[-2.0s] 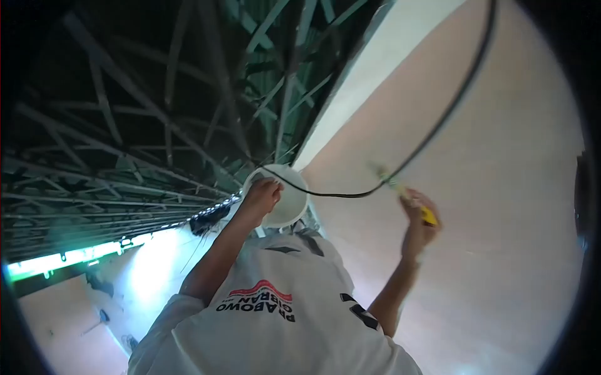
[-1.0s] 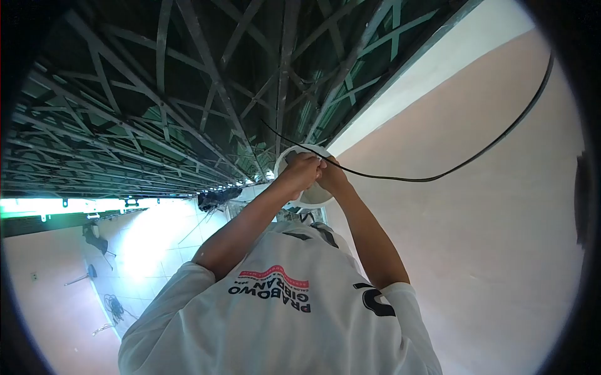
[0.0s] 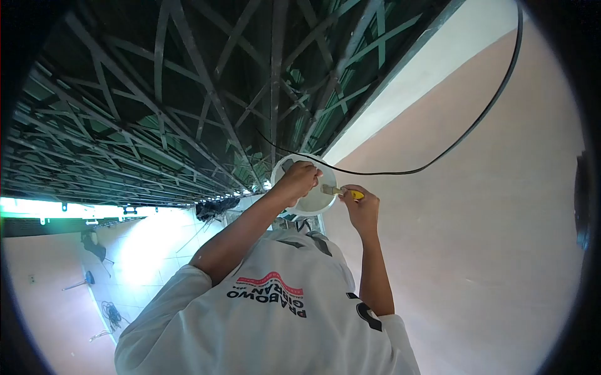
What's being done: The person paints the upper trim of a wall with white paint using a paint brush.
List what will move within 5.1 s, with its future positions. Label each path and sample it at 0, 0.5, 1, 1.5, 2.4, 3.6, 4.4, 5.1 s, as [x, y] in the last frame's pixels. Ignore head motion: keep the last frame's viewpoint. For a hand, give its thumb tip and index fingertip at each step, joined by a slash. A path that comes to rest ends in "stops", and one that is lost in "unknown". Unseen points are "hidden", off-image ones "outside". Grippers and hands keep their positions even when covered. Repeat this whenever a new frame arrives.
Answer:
yellow-handled paint brush: [344, 192] [347, 200] [354, 198] [353, 200] hidden hidden hidden hidden
white paint bucket: [303, 185] [312, 182] [313, 183] [321, 183] [311, 187] [314, 182] [318, 182] [320, 186]
right hand: [347, 191]/[346, 189] [350, 204]/[349, 198] [361, 200]/[359, 197] [362, 202]/[360, 201] unknown

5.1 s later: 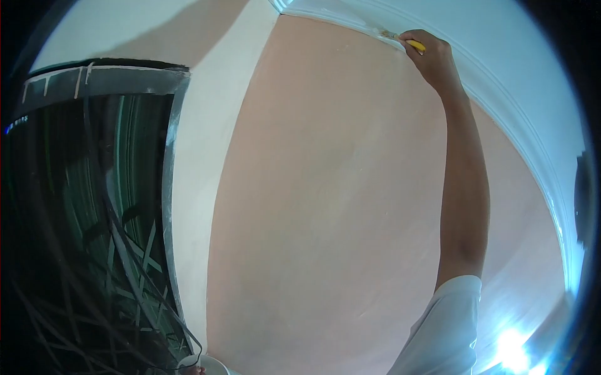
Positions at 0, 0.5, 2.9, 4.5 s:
yellow-handled paint brush: [403, 40] [435, 60] hidden hidden
right hand: [405, 41]/[403, 35] [438, 61]/[437, 54] unknown

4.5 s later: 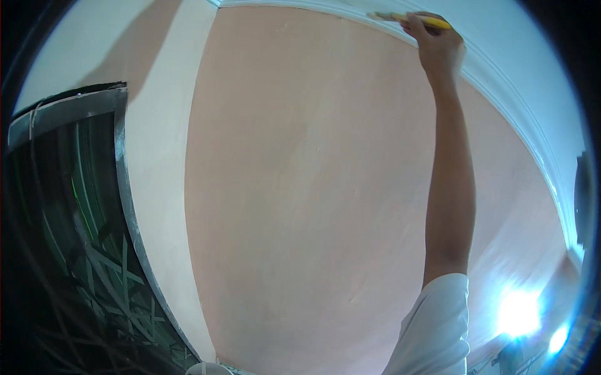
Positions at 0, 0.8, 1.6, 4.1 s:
yellow-handled paint brush: hidden [410, 25] [383, 8] hidden

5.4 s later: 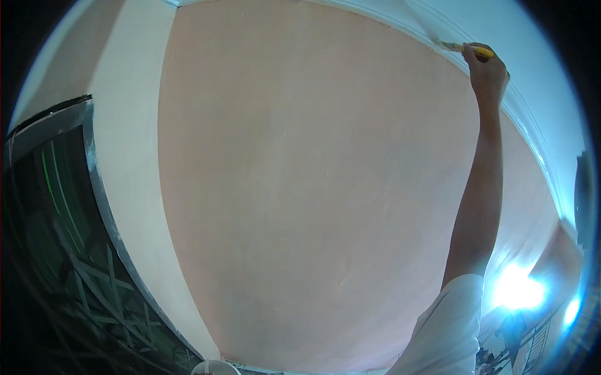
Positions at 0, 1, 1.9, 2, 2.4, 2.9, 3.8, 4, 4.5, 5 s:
yellow-handled paint brush: [467, 50] hidden outside outside outside outside outside outside outside outside
white paint bucket: [216, 369] hidden [200, 372] [199, 371] [199, 370] [202, 369] stops

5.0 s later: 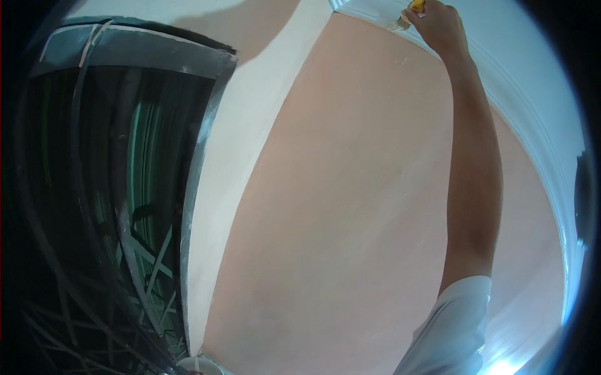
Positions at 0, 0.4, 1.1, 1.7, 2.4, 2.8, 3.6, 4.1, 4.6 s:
yellow-handled paint brush: [409, 15] [437, 28] [410, 13] [387, 6] [486, 70] [526, 110] [485, 64] [540, 141] [536, 131]
white paint bucket: [200, 367] [202, 368] [200, 369] [197, 372] [205, 367] [206, 369] stops
left hand: [192, 369]/[194, 368] [191, 369]/[193, 368] [190, 370]/[194, 371] [185, 370]/[192, 371] [199, 371]/[191, 365] [201, 371]/[201, 372] [198, 374]/[192, 371] [204, 374]/outside [201, 372]/outside
right hand: [412, 10]/[416, 15] [432, 21]/[448, 23] [407, 7]/[415, 11] [384, 2]/[389, 4] [484, 65]/[487, 64] [522, 104]/[526, 105] [489, 62]/[491, 62] [543, 138]/[544, 136] [533, 128]/[535, 127]

